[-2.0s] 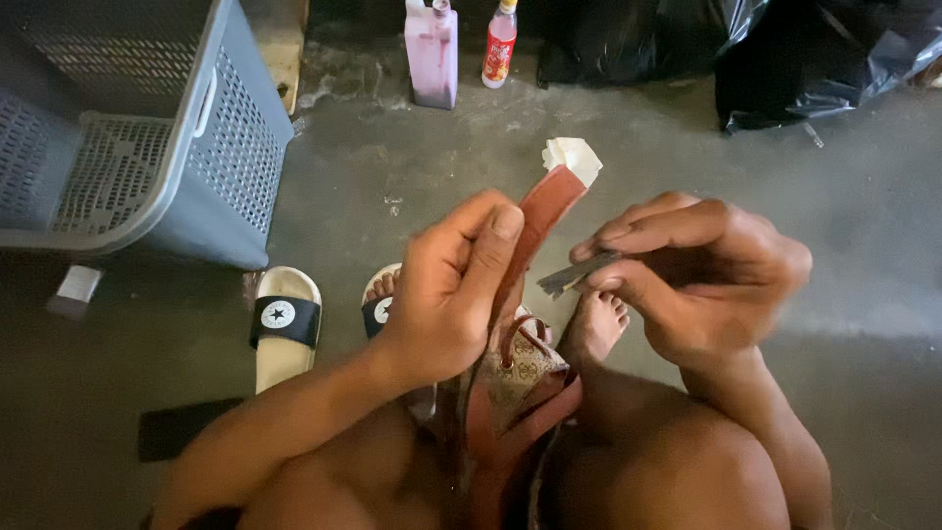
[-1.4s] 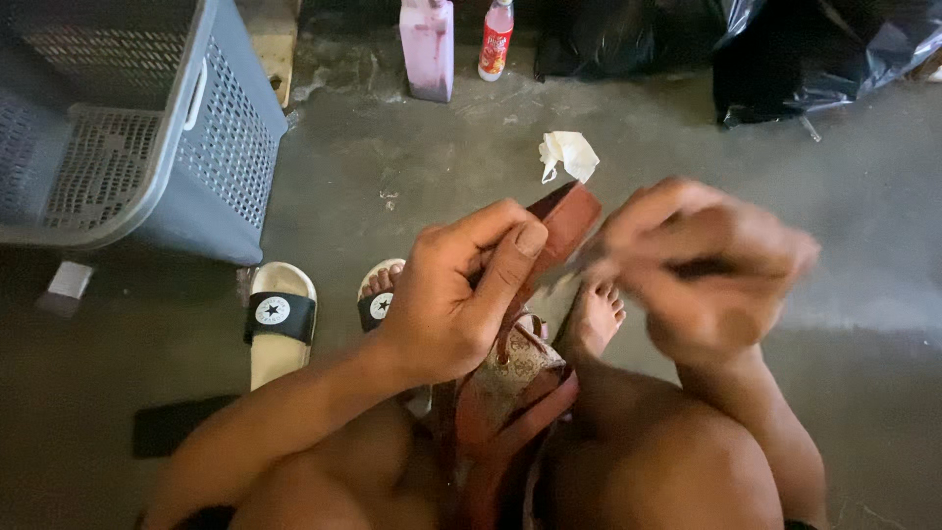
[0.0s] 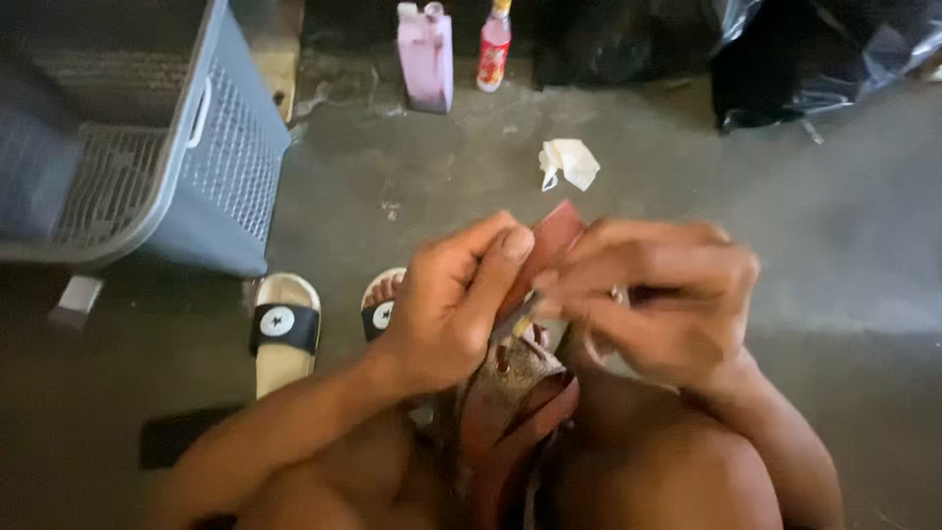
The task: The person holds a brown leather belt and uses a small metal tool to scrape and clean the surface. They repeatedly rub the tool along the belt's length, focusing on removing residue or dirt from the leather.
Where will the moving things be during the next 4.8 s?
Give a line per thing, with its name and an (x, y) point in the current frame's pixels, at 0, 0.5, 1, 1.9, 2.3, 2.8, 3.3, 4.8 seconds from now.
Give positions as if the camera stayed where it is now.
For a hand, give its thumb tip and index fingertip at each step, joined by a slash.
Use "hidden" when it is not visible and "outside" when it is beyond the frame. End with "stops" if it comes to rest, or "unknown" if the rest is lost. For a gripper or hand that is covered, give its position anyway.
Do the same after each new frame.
brown leather strap: (525, 274) (495, 259) (531, 256) (519, 257) (521, 261) (511, 251) (531, 259) (500, 252)
small metal razor blade: (520, 317) (583, 280) (515, 310) (563, 244) (569, 245) (634, 176) (567, 252) (626, 194)
left hand: (523, 240)/(496, 291) (483, 216)/(490, 273) (518, 238)/(515, 228) (507, 224)/(498, 243) (504, 230)/(500, 250) (492, 219)/(491, 237) (514, 245)/(509, 246) (481, 219)/(478, 234)
right hand: (538, 304)/(550, 294) (608, 253)/(635, 239) (529, 328)/(556, 281) (572, 223)/(606, 224) (570, 228)/(603, 227) (657, 159)/(660, 124) (586, 227)/(611, 233) (664, 150)/(679, 173)

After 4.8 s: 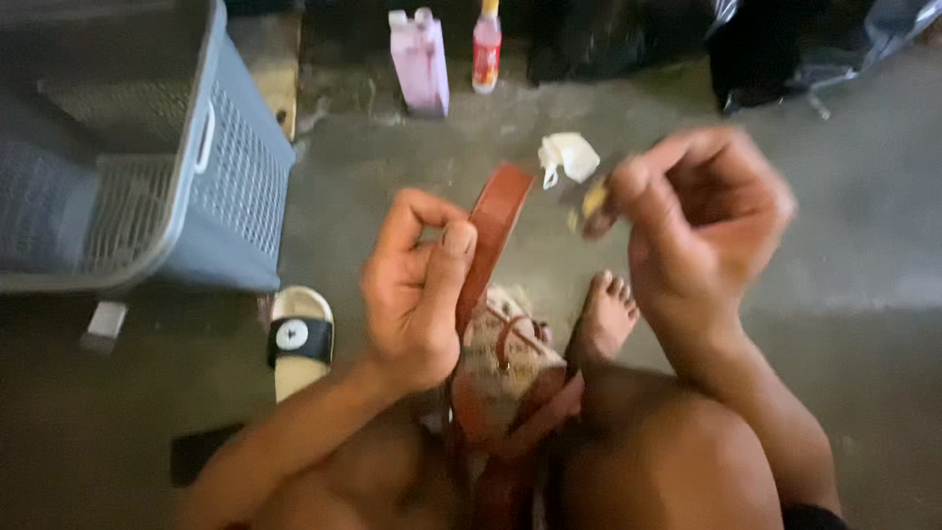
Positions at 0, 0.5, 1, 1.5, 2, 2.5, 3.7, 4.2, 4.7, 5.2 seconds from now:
brown leather strap: (480, 262) (501, 254) (541, 253) (487, 255) (482, 249) (478, 249) (505, 250) (499, 257) (499, 260) (504, 251)
small metal razor blade: (593, 202) (566, 290) (581, 280) (518, 308) (483, 328) (491, 284) (515, 268) (539, 208) (572, 200) (514, 298)
left hand: (460, 232)/(460, 246) (492, 235)/(502, 226) (531, 244)/(521, 295) (488, 207)/(493, 271) (453, 207)/(460, 252) (455, 208)/(462, 253) (487, 230)/(481, 274) (480, 225)/(473, 273) (476, 236)/(465, 282) (490, 234)/(501, 218)
right hand: (623, 160)/(641, 180) (566, 257)/(545, 184) (585, 245)/(570, 174) (531, 295)/(537, 283) (494, 334)/(500, 297) (501, 291)/(509, 254) (523, 272)/(552, 259) (544, 206)/(580, 203) (585, 178)/(597, 177) (527, 308)/(530, 277)

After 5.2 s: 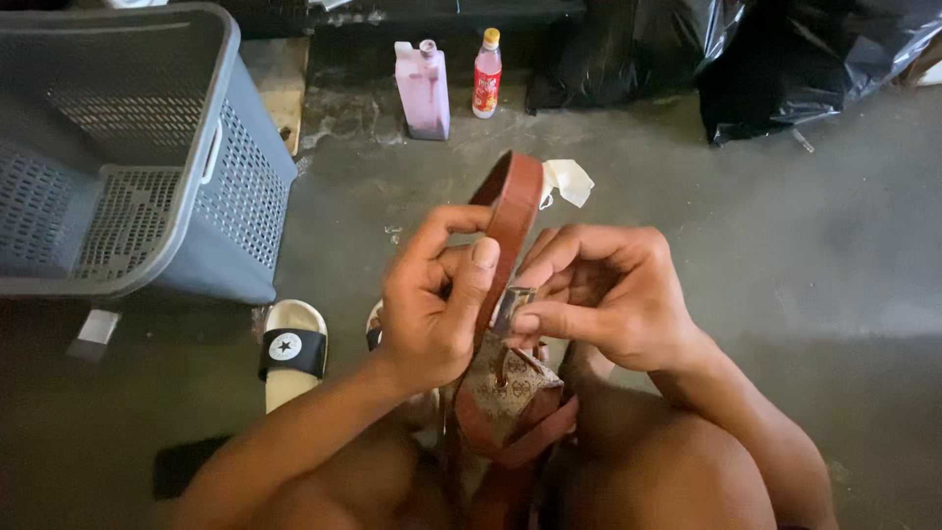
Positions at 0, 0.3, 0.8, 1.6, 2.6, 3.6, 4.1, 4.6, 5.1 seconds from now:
small metal razor blade: (511, 314) (536, 273) (521, 268) (514, 264) (514, 272) (509, 273) (501, 296) (531, 227) (589, 193)
left hand: (489, 252)/(499, 236) (501, 259)/(513, 253) (495, 243)/(504, 252) (489, 239)/(489, 255) (492, 248)/(496, 252) (486, 244)/(487, 263) (485, 251)/(488, 262) (488, 245)/(491, 257) (486, 258)/(484, 273)
right hand: (523, 323)/(526, 294) (539, 261)/(564, 264) (528, 256)/(553, 255) (522, 255)/(549, 257) (522, 266)/(548, 265) (519, 261)/(539, 258) (512, 290)/(529, 288) (539, 229)/(565, 227) (601, 194)/(614, 196)

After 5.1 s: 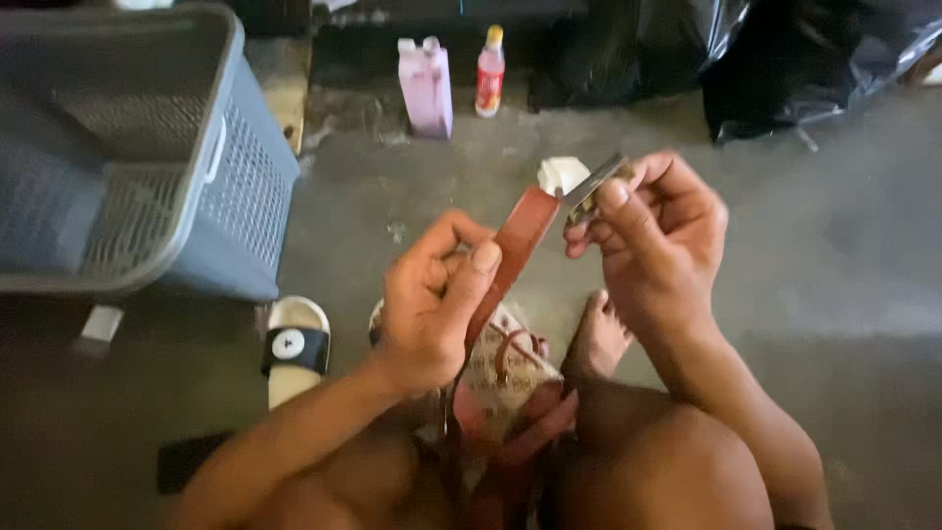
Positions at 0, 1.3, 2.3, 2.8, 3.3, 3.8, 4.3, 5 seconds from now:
brown leather strap: (499, 280) (504, 276) (487, 267) (492, 266) (493, 269) (494, 259) (487, 264) (486, 267)
small metal razor blade: (593, 188) (557, 239) (526, 247) (530, 223) (512, 273) (496, 290) (518, 244) (520, 244)
left hand: (490, 252)/(487, 268) (495, 245)/(495, 279) (475, 231)/(484, 267) (480, 236)/(494, 255) (484, 238)/(488, 272) (482, 239)/(489, 266) (475, 232)/(482, 265) (473, 236)/(489, 258)
right hand: (605, 190)/(618, 192) (570, 231)/(577, 262) (539, 239)/(547, 269) (546, 210)/(554, 247) (528, 253)/(535, 288) (503, 277)/(515, 301) (532, 234)/(536, 264) (524, 232)/(534, 260)

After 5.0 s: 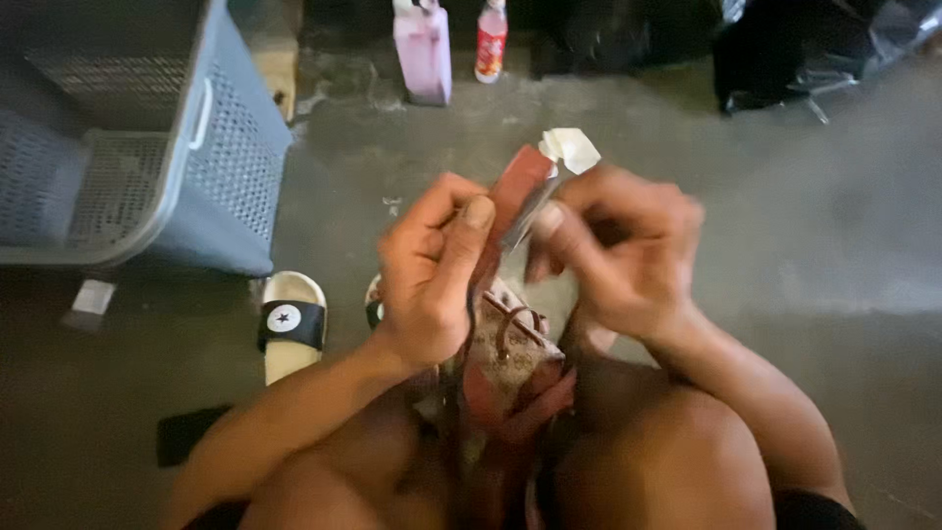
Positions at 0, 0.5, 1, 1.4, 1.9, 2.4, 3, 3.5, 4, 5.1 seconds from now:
brown leather strap: (493, 243) (490, 233) (473, 240) (474, 238) (518, 238) (569, 229) (549, 255) (516, 252) (504, 250) (504, 243)
small metal razor blade: (530, 218) (526, 213) (593, 180) (609, 178) (642, 165) (596, 224) (583, 235) (534, 229) (509, 266) (535, 204)
left hand: (481, 209)/(496, 234) (481, 199)/(490, 228) (457, 205)/(474, 239) (466, 207)/(494, 236) (521, 232)/(514, 268) (568, 272)/(587, 279) (544, 226)/(551, 274) (522, 200)/(549, 217) (512, 202)/(534, 212) (511, 192)/(528, 216)
right hand: (536, 205)/(544, 236) (537, 198)/(542, 246) (608, 173)/(608, 202) (626, 173)/(626, 205) (660, 162)/(652, 194) (618, 208)/(615, 237) (610, 215)/(615, 249) (547, 219)/(558, 239) (517, 254)/(542, 275) (543, 188)/(575, 231)

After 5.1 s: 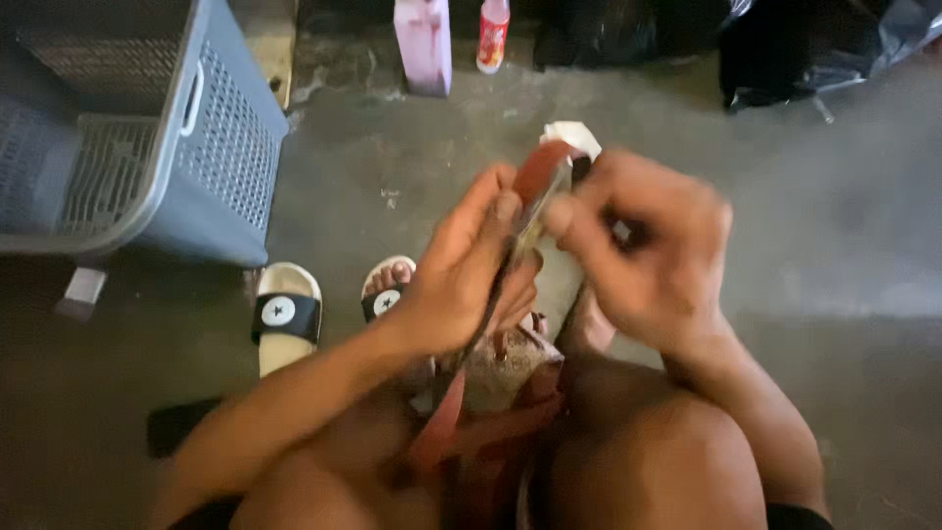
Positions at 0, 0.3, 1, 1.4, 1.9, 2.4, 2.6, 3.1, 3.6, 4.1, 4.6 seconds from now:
brown leather strap: (506, 253) (512, 263) (513, 269) (510, 273) (506, 269) (505, 281) (505, 281) (507, 264) (515, 269) stops
small metal razor blade: (539, 215) (521, 281) (522, 293) (521, 289) (535, 228) (497, 314) (497, 309) (572, 199) (618, 198) (522, 287) (569, 199)
left hand: (515, 201)/(531, 226) (523, 216)/(540, 228) (516, 225)/(532, 243) (512, 228)/(520, 252) (513, 214)/(535, 236) (516, 231)/(539, 256) (518, 228)/(545, 242) (513, 217)/(535, 219) (512, 226)/(544, 243) (526, 232)/(538, 227) (521, 214)/(535, 225)
right hand: (547, 199)/(579, 243) (545, 258)/(584, 298) (546, 269)/(572, 301) (553, 264)/(573, 298) (546, 218)/(567, 250) (500, 310)/(513, 312) (504, 301)/(526, 307) (602, 173)/(609, 223) (640, 188)/(637, 233) (535, 276)/(565, 300) (584, 187)/(598, 247)

